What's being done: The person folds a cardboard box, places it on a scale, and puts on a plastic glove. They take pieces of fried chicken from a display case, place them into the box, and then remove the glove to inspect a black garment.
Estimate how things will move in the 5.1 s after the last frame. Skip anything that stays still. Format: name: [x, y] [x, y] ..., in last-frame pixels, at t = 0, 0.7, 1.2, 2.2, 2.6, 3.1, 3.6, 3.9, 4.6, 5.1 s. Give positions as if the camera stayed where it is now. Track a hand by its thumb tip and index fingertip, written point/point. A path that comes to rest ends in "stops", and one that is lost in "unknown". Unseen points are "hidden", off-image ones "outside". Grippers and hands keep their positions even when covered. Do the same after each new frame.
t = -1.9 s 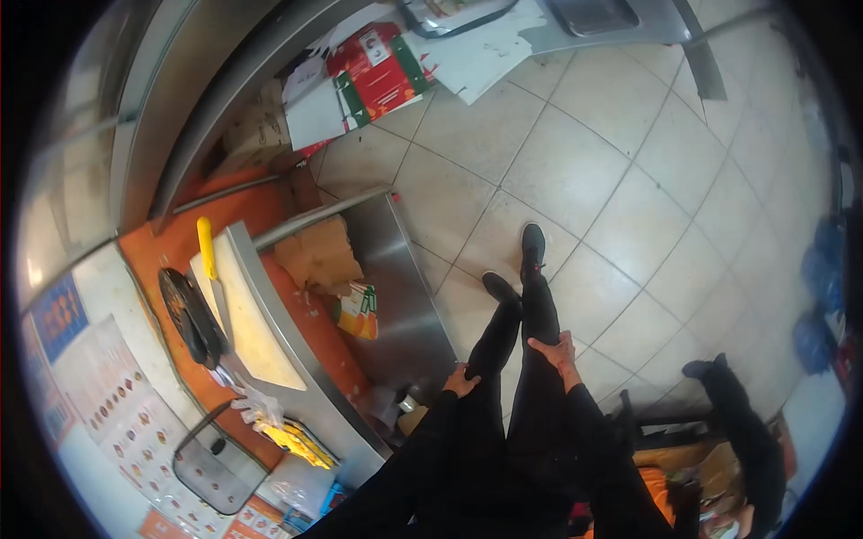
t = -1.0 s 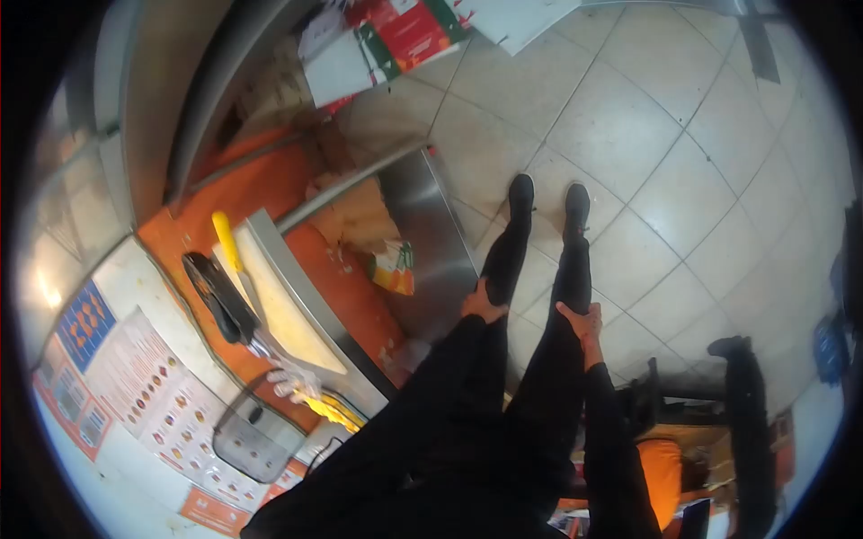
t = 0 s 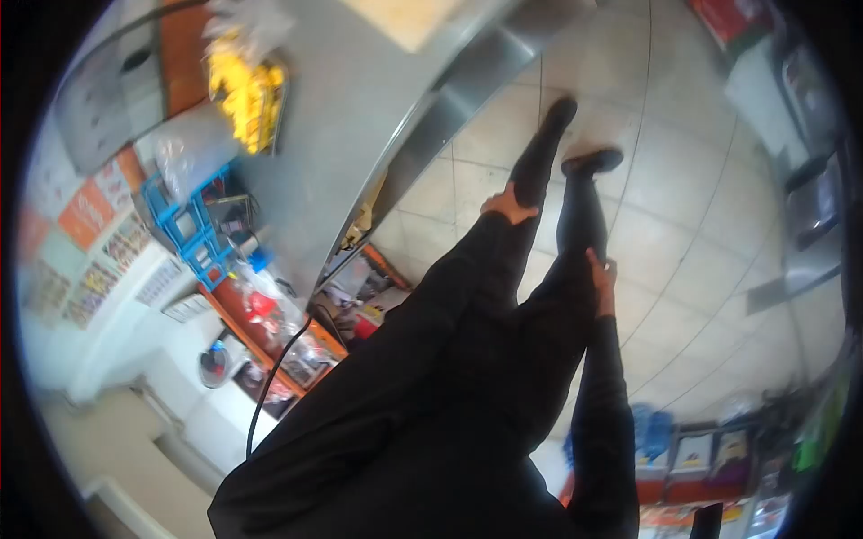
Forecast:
left hand: [537, 209]/[513, 182] [418, 274]/[421, 266] [490, 325]/[500, 319] [669, 350]/[678, 343] [666, 399]/[672, 391] [657, 413]/[658, 407] [615, 429]/[616, 425] [566, 450]/[567, 447] [558, 416]/[563, 414] [567, 390]/[569, 384]
right hand: [587, 247]/[600, 255] [628, 139]/[628, 136] [469, 188]/[474, 175] [544, 302]/[548, 289] [555, 372]/[555, 362] [561, 387]/[563, 381] [540, 444]/[540, 441] [560, 407]/[563, 402] [609, 427]/[611, 422] [671, 484]/[673, 476]

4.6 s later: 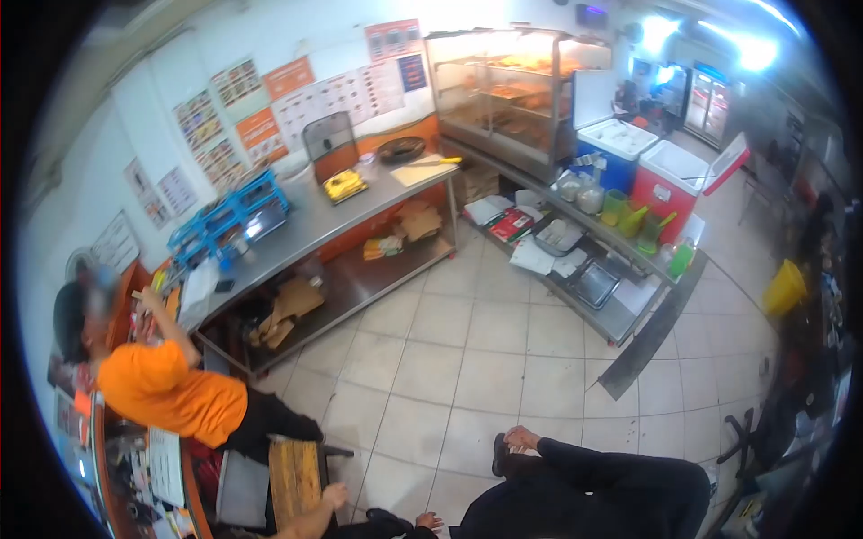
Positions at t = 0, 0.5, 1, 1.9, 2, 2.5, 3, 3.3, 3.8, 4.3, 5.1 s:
yellow printed cardboard food box: hidden hidden hidden hidden hidden [434, 20] [438, 71] [447, 91] [472, 110] [468, 112] [396, 143]
left hand: [434, 507]/[440, 509] [435, 403]/[437, 406] [430, 319]/[431, 324] [435, 40]/[435, 37] [434, 35]/[435, 30] [414, 15]/[415, 12] [433, 68]/[423, 64] [429, 99]/[425, 95] [447, 124]/[444, 120] [457, 118]/[455, 121] [394, 155]/[393, 159]
right hand: [502, 438]/[503, 440] [533, 267]/[531, 268] [518, 84]/[518, 84] [491, 117]/[489, 118] [487, 129]/[486, 130] [494, 114]/[493, 116] [471, 85]/[463, 87] [485, 93]/[469, 91] [484, 104]/[482, 106] [489, 121]/[491, 118] [422, 143]/[420, 151]

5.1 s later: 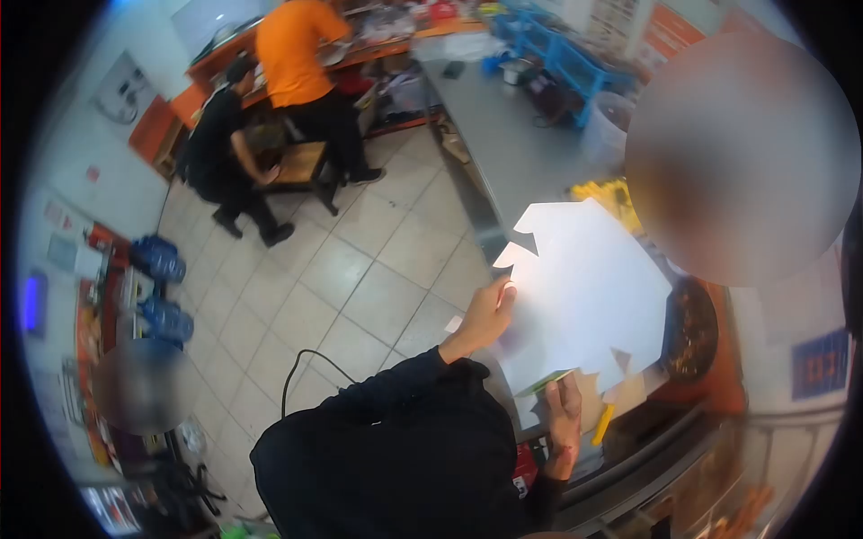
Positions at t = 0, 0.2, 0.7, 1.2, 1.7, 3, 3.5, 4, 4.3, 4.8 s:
yellow printed cardboard food box: [583, 303] [550, 300] [486, 348] [512, 390] [532, 487] [596, 464] [556, 436] [562, 482] [538, 496] [485, 537]
left hand: [516, 289]/[517, 287] [493, 292]/[486, 292] [457, 324]/[440, 334] [490, 401]/[495, 391] [552, 462]/[546, 467] [587, 472]/[586, 476] [546, 434]/[554, 436] [563, 452]/[561, 452] [585, 490]/[578, 489] [549, 530]/[537, 524]
right hand: [564, 378]/[561, 366] [527, 373]/[525, 368] [457, 399]/[452, 399] [492, 413]/[481, 404] [446, 505]/[496, 508] [552, 497]/[567, 495] [577, 459]/[592, 451] [578, 477]/[579, 479] [551, 497]/[563, 499] outside

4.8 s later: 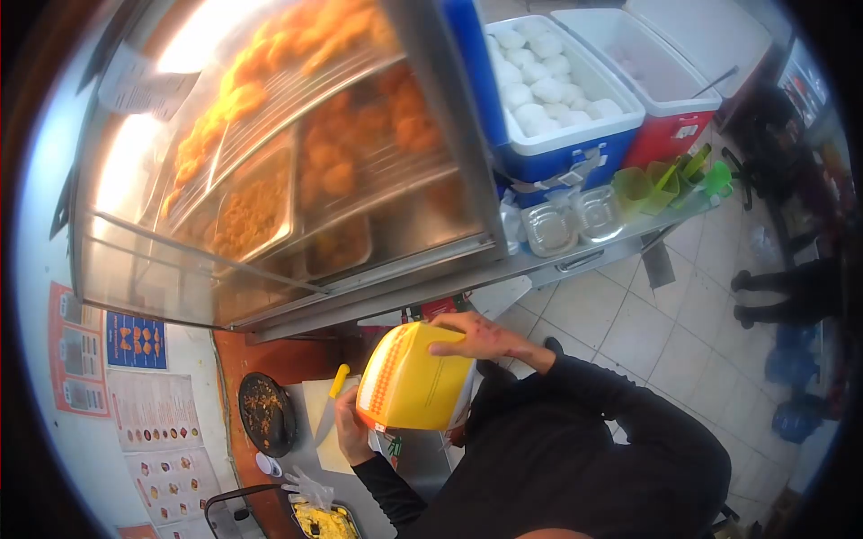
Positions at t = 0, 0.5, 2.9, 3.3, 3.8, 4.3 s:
yellow printed cardboard food box: [415, 377] [490, 338] [267, 406] [275, 397] [286, 416] [327, 383]
left hand: [346, 403]/[366, 378] [435, 366]/[445, 331] [203, 384]/[196, 369] [236, 407]/[230, 398] [267, 432]/[257, 422] [299, 381]/[304, 367]
right hand: [432, 350]/[431, 333] [514, 290]/[501, 292] [310, 386]/[304, 362] [344, 435]/[330, 416] [436, 355]/[427, 324] [384, 431]/[347, 420]

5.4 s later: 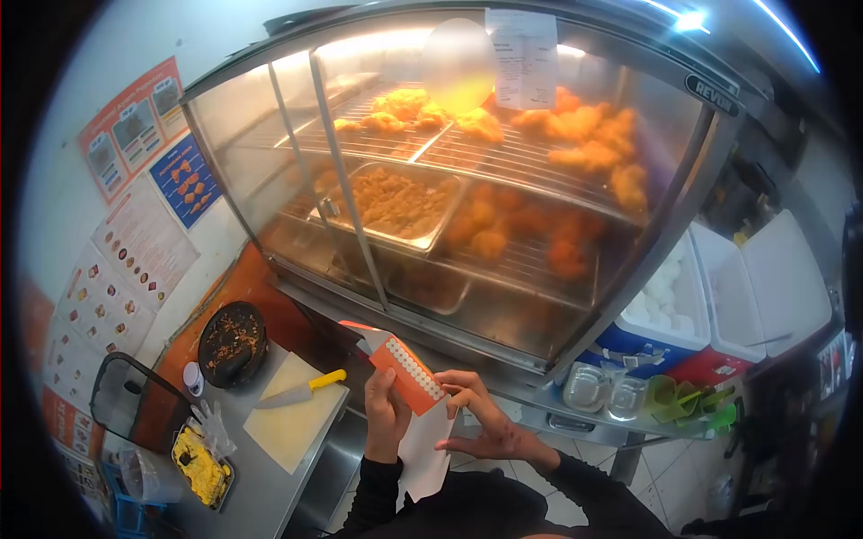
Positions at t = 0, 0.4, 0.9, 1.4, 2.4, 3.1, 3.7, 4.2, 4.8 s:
yellow printed cardboard food box: [409, 391] [422, 383] [418, 358] [461, 388] [458, 425] [516, 465] [647, 407] [672, 390] [674, 400]
red cooler lid with white underside: [786, 276] [786, 276] [786, 276] [786, 276] [786, 276] [786, 276] [786, 276] [771, 271] [766, 285]
blue cooler lid with white underside: hidden hidden hidden [657, 255] [657, 255] [657, 255] [657, 255] [657, 255] [684, 230]
left hand: [385, 366]/[399, 353] [407, 371]/[422, 366] [421, 373]/[433, 373] [438, 408]/[447, 403] [469, 443]/[472, 409] [498, 472]/[528, 444] [636, 423]/[626, 376] [682, 402]/[649, 361] [677, 440]/[642, 392]
right hand: [438, 444]/[449, 411] [444, 411]/[453, 371] [438, 389]/[452, 381] [447, 424]/[459, 414] [488, 407]/[488, 411] [580, 450]/[577, 434] [828, 327]/[828, 333] [772, 297]/[779, 286] [670, 198]/[668, 187]

